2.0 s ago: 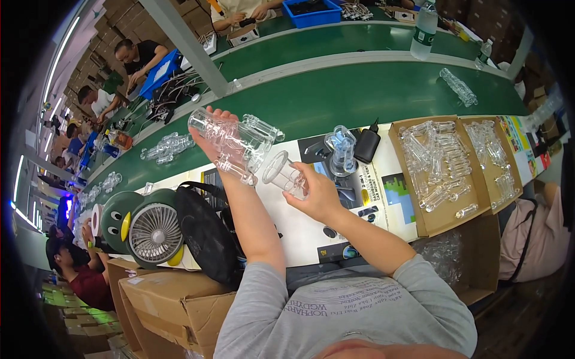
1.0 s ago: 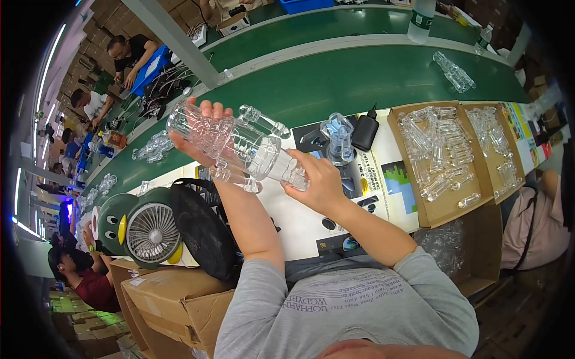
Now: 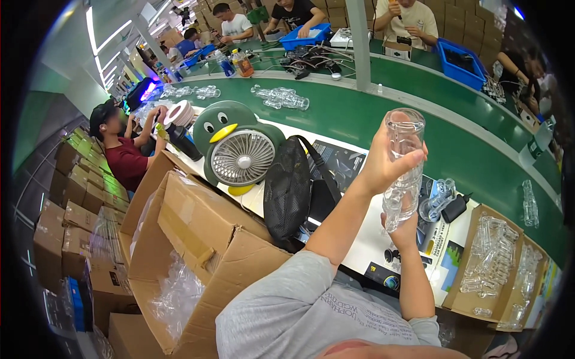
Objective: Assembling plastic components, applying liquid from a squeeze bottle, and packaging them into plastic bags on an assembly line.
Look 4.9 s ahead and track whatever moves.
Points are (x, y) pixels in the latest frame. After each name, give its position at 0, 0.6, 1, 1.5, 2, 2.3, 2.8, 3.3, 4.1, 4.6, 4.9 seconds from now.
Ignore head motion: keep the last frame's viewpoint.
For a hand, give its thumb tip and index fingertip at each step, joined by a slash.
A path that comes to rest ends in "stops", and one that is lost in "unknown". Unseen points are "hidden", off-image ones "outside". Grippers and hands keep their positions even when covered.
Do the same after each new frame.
clear plastic figure body with arms: (403, 157) (393, 177) (404, 182) (434, 157) (424, 123) (427, 135) (448, 150) stops
clear plastic figure legs piece: (396, 214) (397, 219) (396, 224) (432, 212) (392, 109) (397, 117) (419, 129) stops
clear plastic figure legs piece: (438, 199) (438, 199) (438, 199) (438, 199) (438, 199) (438, 199) (438, 199) (438, 199) (434, 183) (409, 147) (402, 163)
black squeeze bottle: (455, 209) (455, 209) (455, 209) (455, 209) (455, 209) (455, 209) (455, 209) (455, 209) (451, 200) (476, 190) (463, 207)
left hand: (423, 160)/(414, 124) (421, 159)/(403, 127) (426, 176)/(416, 138) (437, 155)/(419, 115) (431, 144)/(442, 129) (433, 161)/(445, 144) (419, 121)/(419, 112) (400, 207)/(403, 199) (423, 176)/(424, 164) (410, 166)/(401, 150) (413, 179)/(404, 162)
right hand: (381, 217)/(390, 192) (383, 213)/(394, 191) (378, 218)/(387, 199) (380, 206)/(399, 185) (380, 209)/(382, 196) (373, 211)/(379, 200) (374, 213)/(371, 208) (454, 238)/(455, 229) (459, 202)/(457, 192) (472, 188)/(482, 177) (466, 201)/(465, 193)

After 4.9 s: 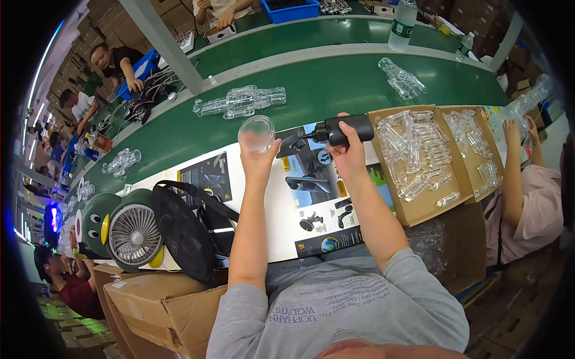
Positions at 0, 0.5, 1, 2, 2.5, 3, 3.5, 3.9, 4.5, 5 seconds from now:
clear plastic figure legs piece: (257, 136) (275, 141) stops
black squeeze bottle: (347, 130) (346, 137) (346, 136) (346, 142) (346, 141) (346, 139) (348, 139) (349, 136) (346, 131) (345, 131)
left hand: (279, 141)/(260, 133) (289, 147)/(277, 133) (291, 149)/(280, 134) (290, 154)/(277, 133) (293, 153)/(274, 133) (296, 152)/(274, 128) (295, 151)/(270, 134) (293, 154)/(275, 127) (292, 157)/(272, 136) (291, 156)/(273, 128)
right hand: (345, 123)/(340, 116) (336, 135)/(337, 120) (337, 134)/(335, 120) (335, 142)/(335, 125) (335, 140)/(336, 123) (336, 138)/(337, 122) (337, 138)/(337, 121) (339, 132)/(340, 118) stops

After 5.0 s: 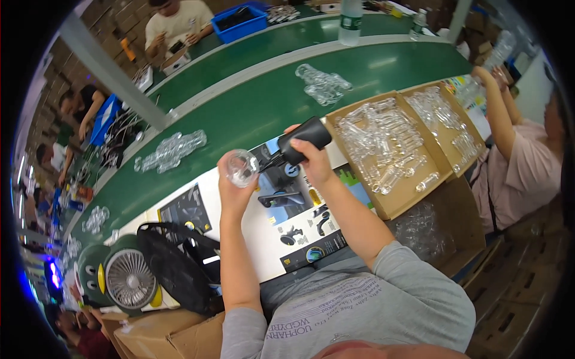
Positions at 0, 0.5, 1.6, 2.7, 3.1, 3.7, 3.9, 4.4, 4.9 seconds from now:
clear plastic figure legs piece: (241, 168) (232, 165) (241, 161) (242, 170) (242, 174) (205, 171) stops
black squeeze bottle: (304, 141) (305, 139) (309, 138) (308, 137) (309, 138) (287, 140) (262, 158) (249, 152) (264, 151)
left hand: (258, 176)/(234, 152) (245, 172)/(229, 152) (248, 171)/(233, 155) (237, 173)/(236, 158) (235, 174)/(241, 162) (195, 170)/(196, 157) stops
right hand: (295, 142)/(291, 131) (290, 139)/(286, 129) (300, 137)/(297, 126) (301, 137)/(293, 127) (302, 137)/(294, 126) (280, 146)/(281, 125) (261, 165)/(255, 142) (257, 164)/(240, 147) (278, 160)/(259, 145)

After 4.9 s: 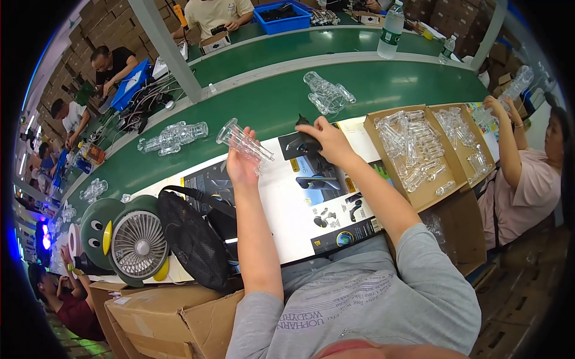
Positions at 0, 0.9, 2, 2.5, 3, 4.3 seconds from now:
clear plastic figure legs piece: (243, 143) (335, 95) (302, 156) (291, 180) stops
clear plastic figure body with arms: (328, 93) (328, 93) (228, 165) (234, 172) (236, 171) (240, 172)
left hand: (232, 141)/(236, 128) (259, 134)/(254, 122) (191, 156)/(206, 139) (194, 164)/(202, 136) (198, 168)/(203, 138) (204, 171)/(207, 136)
right hand: (317, 148)/(303, 130) (320, 96)/(323, 91) (309, 168)/(311, 143) (301, 192)/(298, 163) (300, 193)/(295, 166) (300, 195)/(295, 168)

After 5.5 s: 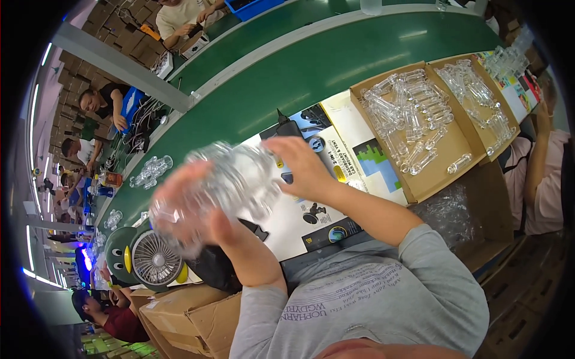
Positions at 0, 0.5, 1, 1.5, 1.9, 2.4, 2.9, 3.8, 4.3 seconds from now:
clear plastic figure legs piece: (262, 162) (205, 120) (209, 112) stops
clear plastic figure body with arms: (211, 193) (239, 90) (257, 88) (187, 139) stops
black squeeze bottle: (288, 132) (288, 132) (288, 132) (290, 141) (294, 128) (303, 109) (304, 109) (279, 113) (284, 118)
left hand: (213, 211)/(161, 181) (268, 90)/(259, 71) (288, 87)/(279, 60) (147, 327)/(177, 331) (146, 342)/(172, 344) (144, 334)/(163, 334) (148, 335)/(160, 331) stops
right hand: (276, 178)/(268, 150) (297, 150)/(287, 144) (296, 152)/(287, 148) (289, 157)/(284, 142) (298, 142)/(292, 132) (317, 95)/(309, 94) (312, 96)/(308, 95) (291, 111)/(271, 114) (300, 125)/(291, 130)

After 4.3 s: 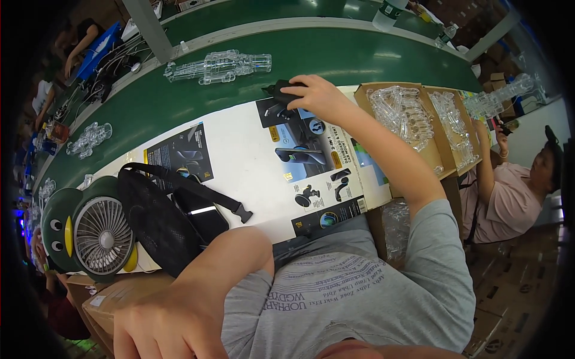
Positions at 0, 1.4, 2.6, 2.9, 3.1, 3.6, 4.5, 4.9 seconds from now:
black squeeze bottle: (288, 92) (318, 106) (318, 117) stops
left hand: outside outside outside outside outside outside outside (114, 128)/(181, 173)
right hand: (304, 103)/(293, 106) (330, 132)/(318, 121) (333, 135)/(328, 131) unknown

